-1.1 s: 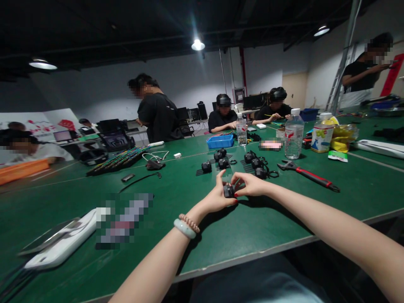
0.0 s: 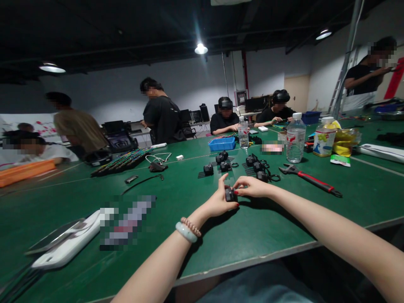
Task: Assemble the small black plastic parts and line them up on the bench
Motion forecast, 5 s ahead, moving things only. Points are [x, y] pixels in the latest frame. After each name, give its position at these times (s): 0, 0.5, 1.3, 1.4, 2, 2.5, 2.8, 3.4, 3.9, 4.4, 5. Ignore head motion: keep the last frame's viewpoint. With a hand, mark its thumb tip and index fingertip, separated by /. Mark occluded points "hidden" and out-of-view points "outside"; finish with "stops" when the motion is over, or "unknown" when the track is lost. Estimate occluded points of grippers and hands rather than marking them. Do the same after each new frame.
right hand: [236, 194]/[233, 190] [236, 192]/[234, 193] [239, 202]/[234, 189] [239, 203]/[234, 190] [239, 202]/[236, 190] [238, 202]/[235, 191] [238, 202]/[234, 191] [237, 197]/[234, 191] stops

